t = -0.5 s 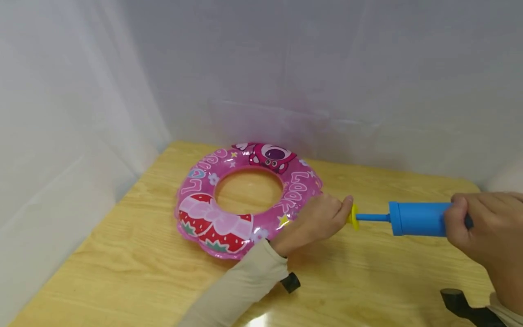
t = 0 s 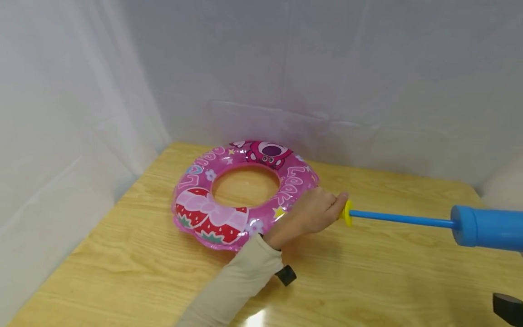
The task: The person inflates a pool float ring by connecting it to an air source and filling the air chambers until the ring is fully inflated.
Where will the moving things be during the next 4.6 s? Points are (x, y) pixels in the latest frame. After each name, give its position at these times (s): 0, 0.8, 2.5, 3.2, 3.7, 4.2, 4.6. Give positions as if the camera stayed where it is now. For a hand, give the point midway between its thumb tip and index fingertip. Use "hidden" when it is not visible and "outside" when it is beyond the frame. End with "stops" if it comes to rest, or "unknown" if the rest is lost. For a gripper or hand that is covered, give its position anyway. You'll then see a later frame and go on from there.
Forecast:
blue and yellow hand pump: (454, 224) (404, 210) (433, 204) (424, 197) (390, 194) (386, 203) (389, 215)

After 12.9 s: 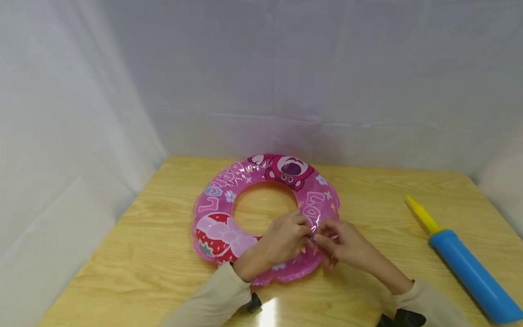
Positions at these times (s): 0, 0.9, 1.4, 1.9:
left hand: (304, 237) (300, 240) (302, 227) (267, 209)
right hand: (307, 238) (305, 248) (313, 243) (318, 236)

